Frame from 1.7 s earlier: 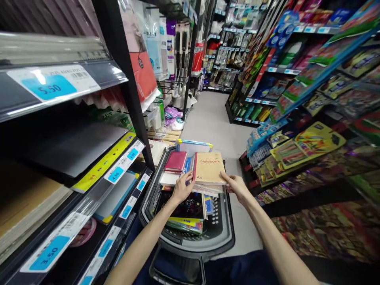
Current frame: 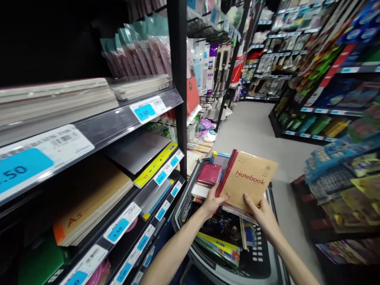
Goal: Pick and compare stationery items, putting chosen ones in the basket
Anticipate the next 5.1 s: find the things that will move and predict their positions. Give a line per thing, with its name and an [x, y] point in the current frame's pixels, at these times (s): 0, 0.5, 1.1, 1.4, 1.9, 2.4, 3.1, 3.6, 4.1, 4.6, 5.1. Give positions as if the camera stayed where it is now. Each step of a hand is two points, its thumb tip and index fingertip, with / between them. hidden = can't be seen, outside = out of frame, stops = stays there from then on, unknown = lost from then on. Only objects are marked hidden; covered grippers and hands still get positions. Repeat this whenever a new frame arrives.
left hand: [231, 195]/[229, 184] [231, 193]/[227, 185] [231, 194]/[228, 184] [232, 193]/[228, 185] [232, 193]/[228, 185] [232, 193]/[228, 184] [232, 193]/[228, 185] [237, 205]/[226, 180] [230, 197]/[233, 185] [232, 194]/[230, 187] [224, 204]/[227, 192]
right hand: [245, 194]/[247, 189] [246, 194]/[247, 189] [249, 195]/[252, 192] [248, 194]/[251, 192] [248, 194]/[251, 192] [249, 194]/[252, 191] [248, 194]/[251, 193] [253, 194]/[250, 197] [249, 193]/[248, 196] [256, 188]/[251, 186] [254, 190]/[253, 187]

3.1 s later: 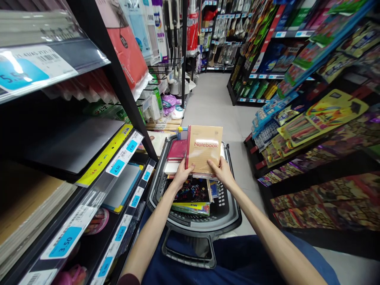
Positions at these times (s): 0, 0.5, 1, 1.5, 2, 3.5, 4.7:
kraft notebook with red spine: [204, 148] [205, 156] [200, 152] [202, 153] [200, 157] [200, 157] [202, 151]
left hand: [195, 164]/[193, 157] [201, 172]/[190, 154] [195, 168]/[196, 156] [195, 164]/[193, 159] [191, 175]/[192, 164] [190, 175]/[193, 159] [196, 169]/[195, 167]
right hand: [208, 161]/[211, 159] [213, 159]/[211, 162] [206, 160]/[207, 162] [214, 154]/[211, 153] [212, 155]/[212, 153] [212, 156]/[210, 156] [216, 146]/[212, 144]

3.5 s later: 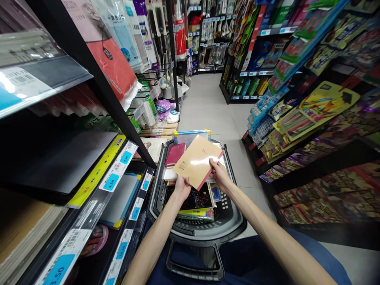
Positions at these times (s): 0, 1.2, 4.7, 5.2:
kraft notebook with red spine: [198, 162] [198, 155] [22, 253] [17, 255]
left hand: [190, 181]/[191, 164] [195, 175]/[194, 172] [192, 183]/[192, 177] unknown
right hand: [210, 159]/[208, 159] [212, 150]/[209, 147] outside outside/[4, 225]

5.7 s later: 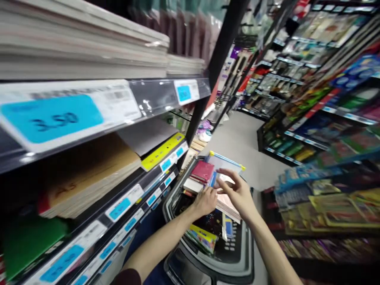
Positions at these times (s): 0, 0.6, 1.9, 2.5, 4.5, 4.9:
wrapped Sweet Date spiral notebook pack: [229, 198] [236, 192] [246, 192] [239, 188] stops
right hand: [219, 182]/[219, 172] [240, 205]/[246, 206] [250, 205]/[248, 200] [232, 197]/[235, 194] stops

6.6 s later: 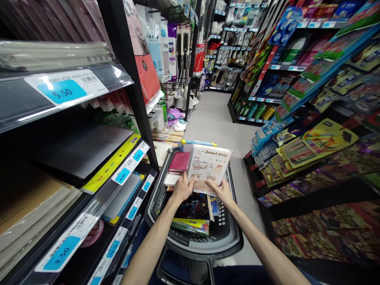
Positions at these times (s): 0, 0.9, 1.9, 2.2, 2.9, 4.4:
wrapped Sweet Date spiral notebook pack: [208, 167] [202, 163] [222, 176] stops
left hand: [194, 180]/[189, 170] [201, 184]/[198, 171] [212, 194]/[213, 183] [212, 194]/[211, 183] [212, 194]/[212, 183] [214, 199]/[215, 188]
right hand: [208, 180]/[210, 174] [209, 183]/[207, 177] [238, 164]/[237, 161] [237, 163]/[235, 161] [237, 163]/[233, 161] [246, 161]/[233, 163]

